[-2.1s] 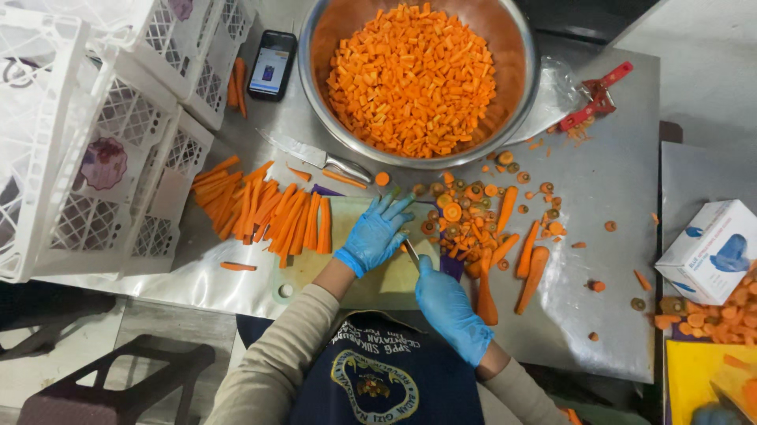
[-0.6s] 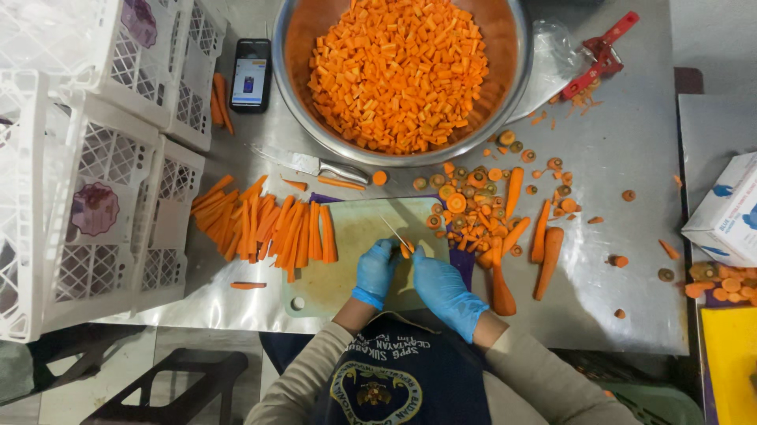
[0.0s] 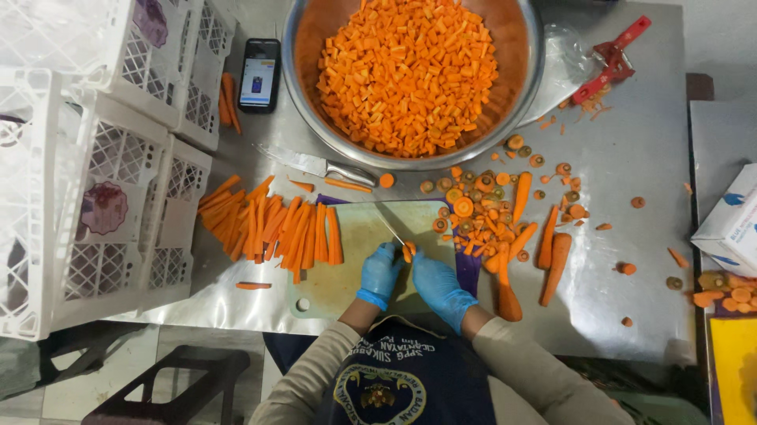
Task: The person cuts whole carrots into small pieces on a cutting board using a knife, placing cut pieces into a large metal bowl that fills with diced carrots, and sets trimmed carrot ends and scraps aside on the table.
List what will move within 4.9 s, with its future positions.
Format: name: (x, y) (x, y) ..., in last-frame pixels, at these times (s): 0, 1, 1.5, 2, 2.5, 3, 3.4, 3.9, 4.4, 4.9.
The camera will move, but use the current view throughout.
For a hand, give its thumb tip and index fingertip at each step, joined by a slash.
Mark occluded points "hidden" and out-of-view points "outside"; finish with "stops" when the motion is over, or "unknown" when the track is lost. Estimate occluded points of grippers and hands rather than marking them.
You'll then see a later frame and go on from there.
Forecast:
large kitchen knife: (392, 229) (392, 230) (387, 239) (383, 237) (378, 236) (375, 230) (457, 226) (478, 226) (432, 232) (393, 231)
peeled carrot: (408, 251) (383, 241) (386, 250) (384, 247) (381, 245) (384, 249) (364, 233) hidden hidden hidden
carrot half: hidden (410, 200) (410, 200) (410, 200) (410, 200) (410, 200) (410, 200) (410, 200) (391, 213) (385, 242)
left hand: (405, 256)/(401, 242) (398, 267)/(354, 226) (363, 249)/(362, 207) (359, 240)/(367, 205) (378, 248)/(364, 206) (378, 249)/(357, 203) (381, 258)/(380, 234) (406, 236)/(389, 215) (384, 232)/(372, 224) (398, 257)/(377, 240)
right hand: (419, 263)/(420, 254) (421, 279)/(419, 246) (415, 279)/(407, 248) (413, 281)/(404, 248) (409, 278)/(399, 247) (403, 275)/(399, 242) (458, 270)/(470, 239) (471, 271)/(488, 241) (433, 264)/(441, 229) (420, 277)/(415, 244)

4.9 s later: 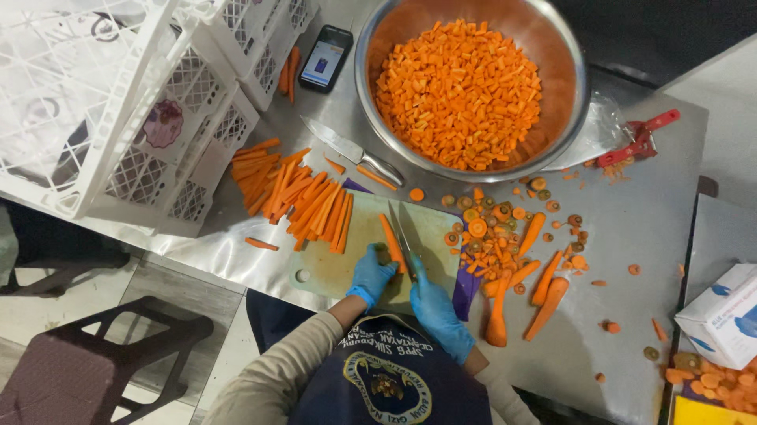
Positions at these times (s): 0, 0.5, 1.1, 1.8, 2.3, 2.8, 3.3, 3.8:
large kitchen knife: (401, 236) (399, 237) (395, 245) (437, 232) (449, 232) (518, 257) (545, 296) (584, 292)
short peeled carrot: (523, 274) (523, 274) (523, 274) (523, 274) (523, 274) (523, 274) (520, 274) (539, 286)
left hand: (400, 261)/(384, 241) (393, 259)/(376, 218) (387, 250)/(394, 213) (410, 274)/(416, 243) (354, 240)/(368, 219) (433, 278)/(441, 256) (487, 309)/(488, 309) (523, 288)/(539, 268)
right hand: (415, 286)/(418, 254) (407, 288)/(415, 255) (404, 284)/(406, 249) (431, 264)/(445, 238) (421, 225)/(434, 207) (508, 294)/(517, 285) (522, 325)/(522, 323) (554, 322)/(550, 318)

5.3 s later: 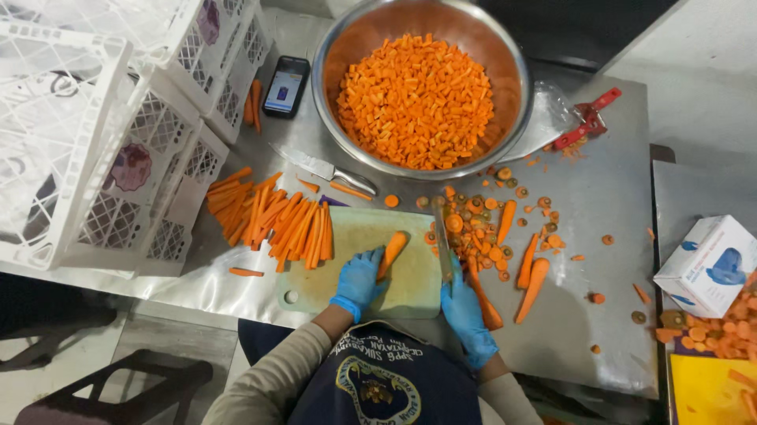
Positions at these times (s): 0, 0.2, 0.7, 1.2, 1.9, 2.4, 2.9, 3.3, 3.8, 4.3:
large kitchen knife: (444, 244) (419, 242) (393, 240) (400, 230) (407, 247) (402, 245) (403, 245) (411, 261) (404, 256) (394, 244)
short peeled carrot: (392, 251) (391, 258) (386, 267) (376, 265) (395, 261) stops
left hand: (384, 278)/(380, 247) (373, 277)/(379, 253) (370, 286)/(373, 263) (367, 277)/(363, 260) (400, 268)/(395, 251) (407, 263)/(394, 249) (404, 268)/(393, 248) (401, 256)/(411, 233) (401, 258)/(404, 234) (395, 273)/(394, 260)
right hand: (445, 284)/(454, 255) (436, 291)/(434, 262) (423, 290)/(412, 257) (411, 265)/(413, 237) (426, 297)/(430, 274) (421, 297)/(425, 271) (423, 297)/(426, 275) (423, 300)/(426, 278) (421, 289)/(422, 279) (418, 290)/(420, 282)

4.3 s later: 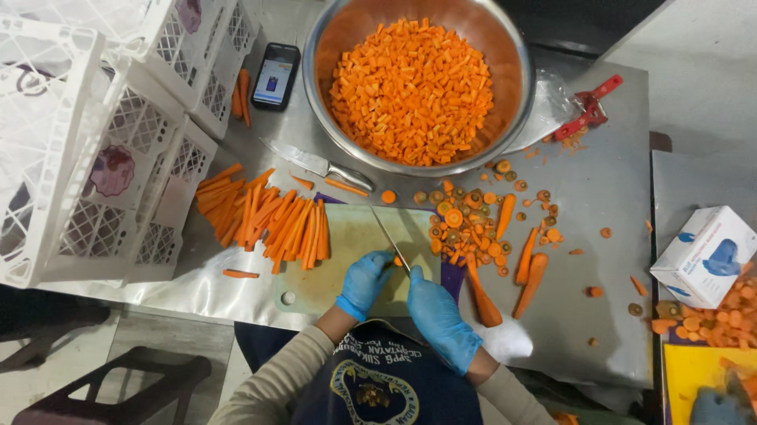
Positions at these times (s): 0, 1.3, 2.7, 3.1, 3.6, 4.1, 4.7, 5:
large kitchen knife: (392, 241) (378, 231) (375, 230) (372, 229) (368, 230) stops
short peeled carrot: (397, 261) (393, 258) (372, 245) stops
left hand: (393, 270)/(392, 257) (391, 265)/(388, 248) (348, 228)/(362, 197) (349, 229)/(361, 199) (354, 235)/(358, 201) (346, 232)/(353, 197) (349, 235)/(353, 198) (352, 237)/(353, 199)
right hand: (417, 287)/(419, 278) (397, 274)/(399, 263) (396, 274)/(391, 244) (392, 276)/(390, 244) (386, 269)/(381, 239) (393, 269)/(384, 239) (391, 263)/(384, 231) (386, 264)/(380, 233)

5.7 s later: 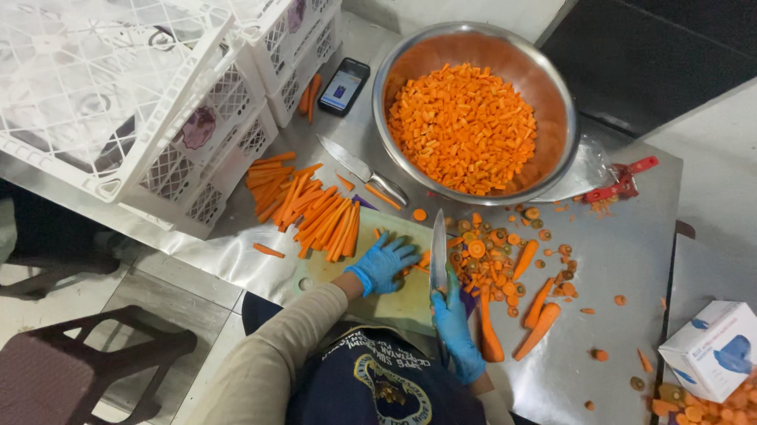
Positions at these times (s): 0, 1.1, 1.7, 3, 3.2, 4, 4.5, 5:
large kitchen knife: (439, 253) (468, 262) (427, 255) (407, 269) (407, 269) (402, 268) (435, 273) (499, 294)
carrot half: (426, 259) (426, 259) (413, 259) (404, 278) (404, 277) (404, 277) (410, 281) (374, 258)
left hand: (402, 284)/(421, 256) (402, 269)/(399, 250) (413, 278)/(405, 267) (381, 271)/(406, 241) (382, 270)/(404, 241) (384, 281)/(395, 240) (399, 275)/(399, 272) (321, 241)/(335, 225)
right hand: (433, 294)/(448, 269) (455, 300)/(476, 277) (423, 290)/(437, 260) (416, 312)/(416, 284) (419, 311)/(418, 283) (417, 309)/(414, 281) (437, 314)/(447, 293) (489, 327)/(507, 318)

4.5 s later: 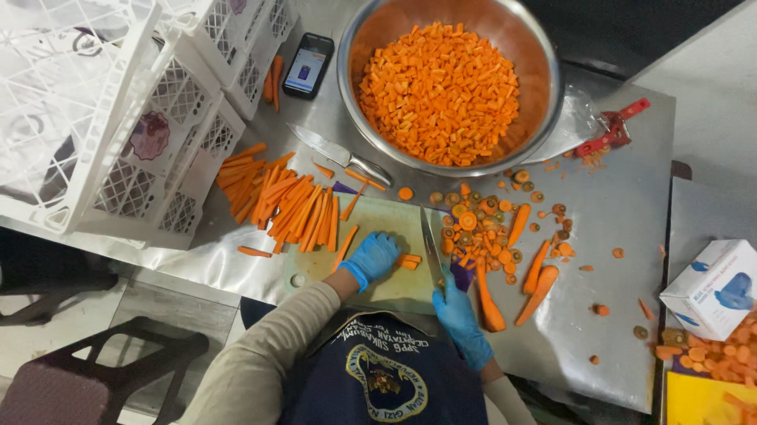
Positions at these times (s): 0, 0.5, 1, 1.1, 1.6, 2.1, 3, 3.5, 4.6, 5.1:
large kitchen knife: (431, 248) (496, 261) (573, 277) (543, 259) (413, 238) (401, 231) (410, 234) (407, 229) (417, 234) (405, 246)
carrot half: (405, 260) (366, 242) (321, 222) stops
tapered peeled carrot: (538, 294) (538, 294) (536, 293) (502, 288) (402, 256) (400, 256) (394, 267) (392, 266) (397, 260) (401, 257)
slender peeled carrot: (536, 267) (536, 267) (515, 265) stops
left hand: (393, 255)/(393, 251) (309, 232)/(321, 214) (419, 279)/(426, 261) (442, 286)/(447, 260) (391, 261)/(398, 237) (394, 259)/(400, 240) (377, 286)/(375, 272) (378, 282)/(375, 266) (403, 268)/(403, 249) (403, 264)/(410, 247)
right hand: (436, 289)/(444, 266) (490, 295)/(506, 283) (524, 292)/(545, 289) (494, 293)/(513, 282) (429, 280)/(432, 264) (419, 280)/(413, 248) (431, 278)/(429, 257) (417, 268)/(422, 241) (427, 275)/(434, 251) (425, 293)/(428, 275)

